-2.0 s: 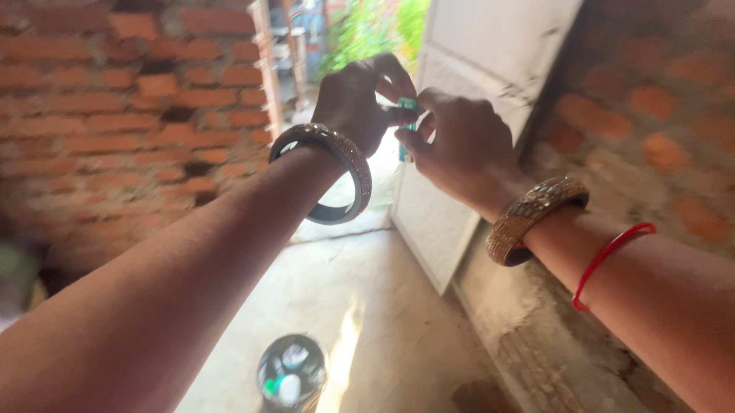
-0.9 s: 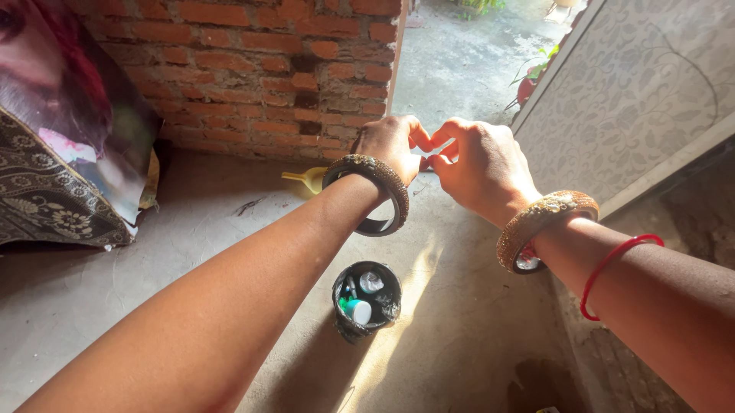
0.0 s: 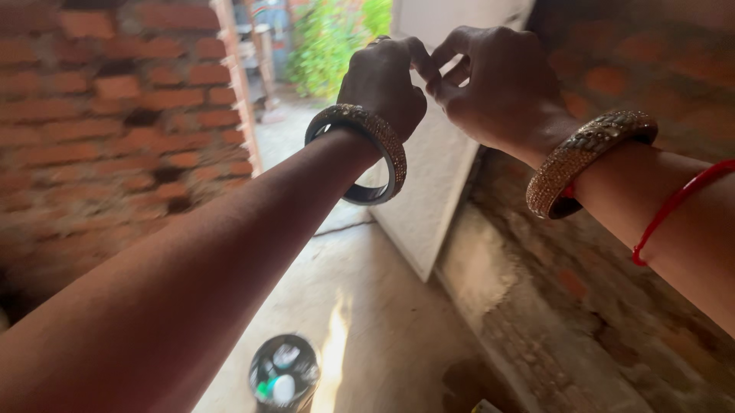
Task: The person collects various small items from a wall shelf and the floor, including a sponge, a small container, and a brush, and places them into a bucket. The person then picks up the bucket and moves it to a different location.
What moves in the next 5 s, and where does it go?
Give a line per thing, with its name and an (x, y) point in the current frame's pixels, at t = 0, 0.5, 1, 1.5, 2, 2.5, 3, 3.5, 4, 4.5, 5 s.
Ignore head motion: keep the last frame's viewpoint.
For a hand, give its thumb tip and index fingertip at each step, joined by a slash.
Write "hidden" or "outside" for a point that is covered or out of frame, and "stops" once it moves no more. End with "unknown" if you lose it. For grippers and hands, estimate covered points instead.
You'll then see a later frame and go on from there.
left hand: (413, 89)/(425, 77) (710, 6)/outside unknown
right hand: (428, 84)/(436, 67) outside unknown

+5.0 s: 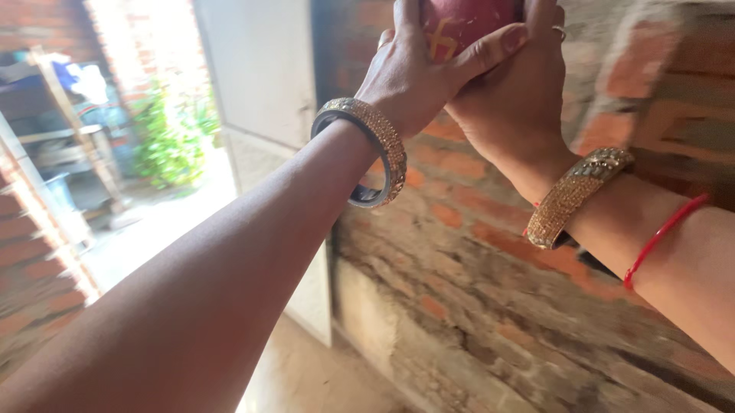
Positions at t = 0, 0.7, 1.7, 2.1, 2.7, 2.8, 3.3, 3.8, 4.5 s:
red pot with yellow symbol: (469, 28) (183, 185) outside outside outside outside hidden hidden hidden
left hand: (516, 46)/outside (258, 185)/(207, 153) (129, 386)/outside (113, 388)/(126, 411) (131, 365)/(132, 379) (137, 350)/(140, 362) (235, 260)/(239, 269) (361, 190)/(350, 186) (568, 194)/(559, 160)
right hand: (435, 46)/outside (209, 191)/(251, 124) outside/(145, 385) outside (140, 392)/(126, 367) (144, 377)/(131, 354) (252, 287)/(249, 252) (372, 207)/(374, 173) (582, 184)/(592, 153)

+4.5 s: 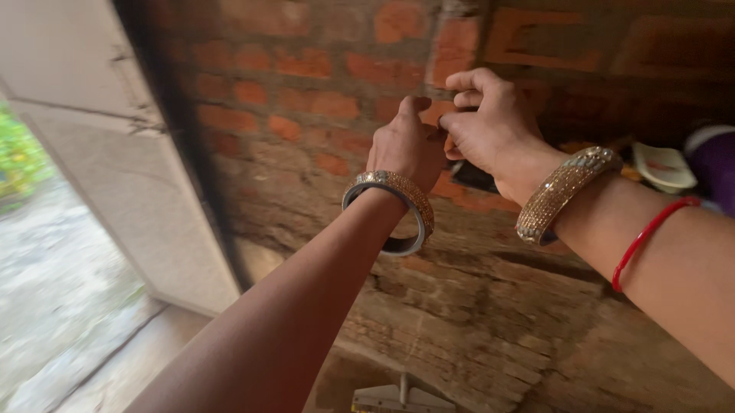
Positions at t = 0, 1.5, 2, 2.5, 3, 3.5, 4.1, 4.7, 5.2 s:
blue soap bar: hidden (448, 161) (468, 139) (450, 133) (446, 132) (484, 111) (630, 7) outside outside
green soap piece: hidden hidden hidden hidden hidden (513, 100) outside outside outside
left hand: (437, 138)/(423, 104) (471, 157)/(460, 130) (476, 148)/(459, 123) (460, 140)/(440, 121) (457, 134)/(439, 121) (500, 115)/(478, 92) (617, 40)/outside outside outside
right hand: (446, 125)/(450, 90) (508, 175)/(510, 145) (463, 171)/(469, 168) (444, 158)/(452, 153) (461, 135)/(463, 134) (505, 108)/(513, 89) (705, 18)/outside outside outside

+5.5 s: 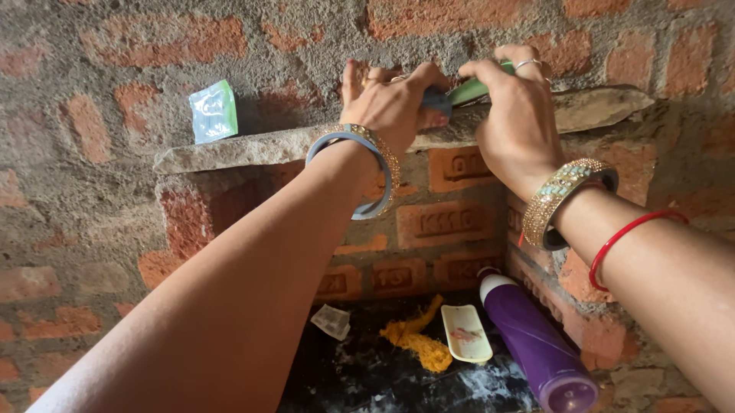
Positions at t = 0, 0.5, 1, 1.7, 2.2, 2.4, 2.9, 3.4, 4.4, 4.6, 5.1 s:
blue soap bar: (435, 102) (411, 79) (418, 55) hidden hidden hidden hidden hidden hidden hidden hidden
green soap piece: (472, 89) (449, 76) (454, 51) hidden hidden hidden hidden hidden hidden hidden hidden
yellow-orange mesh scrubber: (417, 341) (417, 341) (417, 341) (417, 341) (417, 341) (375, 261) (365, 249) (334, 245) outside outside outside
left hand: (435, 116)/(443, 86) (411, 81)/(397, 61) (396, 89)/(404, 44) (386, 268)/(378, 235) (372, 275)/(370, 271) (362, 277)/(353, 255) (373, 269)/(341, 238) (337, 270)/(318, 235) outside outside outside
right hand: (506, 116)/(467, 72) (462, 88)/(466, 48) (455, 107)/(473, 29) (416, 273)/(414, 247) (406, 285)/(405, 256) (406, 270)/(400, 251) (395, 225)/(377, 222) (357, 216)/(344, 203) outside outside unknown

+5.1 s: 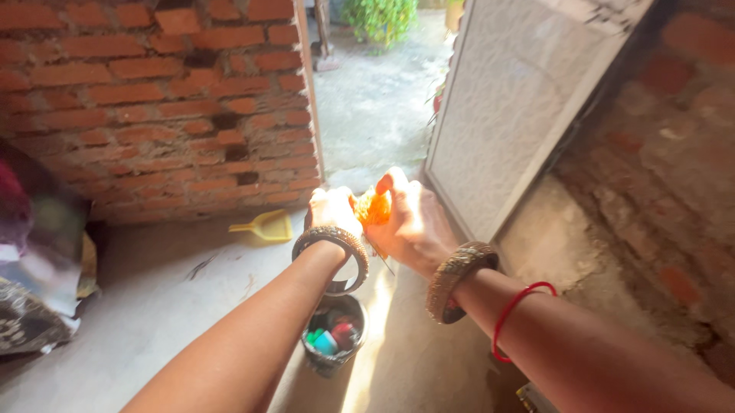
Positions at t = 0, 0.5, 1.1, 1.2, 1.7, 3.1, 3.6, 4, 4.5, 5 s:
yellow-orange mesh scrubber: (372, 208) (349, 349) stops
left hand: (359, 223)/(355, 206) (356, 240)/(355, 222) (481, 183)/(472, 151) (510, 175)/(500, 146) outside outside outside outside outside outside
right hand: (370, 226)/(387, 193) (363, 240)/(368, 215) (481, 182)/(479, 175) (513, 177)/(509, 171) outside outside outside unknown

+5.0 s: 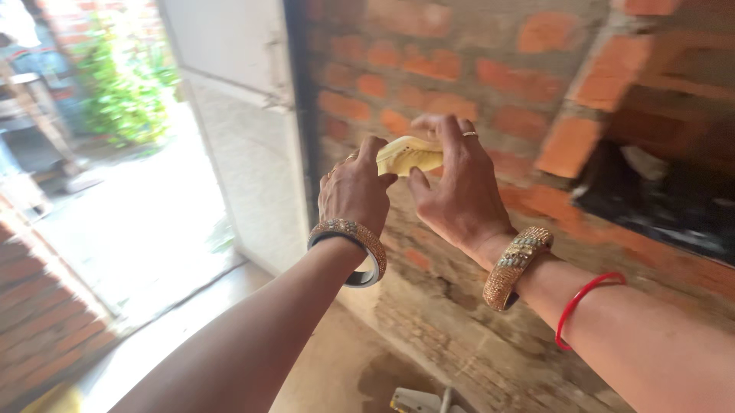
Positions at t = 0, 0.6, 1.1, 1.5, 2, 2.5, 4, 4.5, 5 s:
cream plastic soap dish: (409, 156) (192, 276) outside outside hidden hidden hidden hidden hidden
left hand: (392, 177)/(382, 146) (210, 285)/(199, 258) (93, 403)/(81, 364) (114, 368)/(107, 346) (237, 269)/(236, 251) (388, 205)/(383, 170) (609, 195)/(606, 205) (617, 197)/(624, 195) (609, 188)/(600, 172)
right hand: (413, 168)/(419, 133) (208, 278)/(206, 249) (78, 398)/(60, 368) (101, 380)/(98, 349) (239, 266)/(236, 249) (398, 190)/(396, 185) outside/(724, 213) outside/(733, 212) (641, 164)/(658, 157)

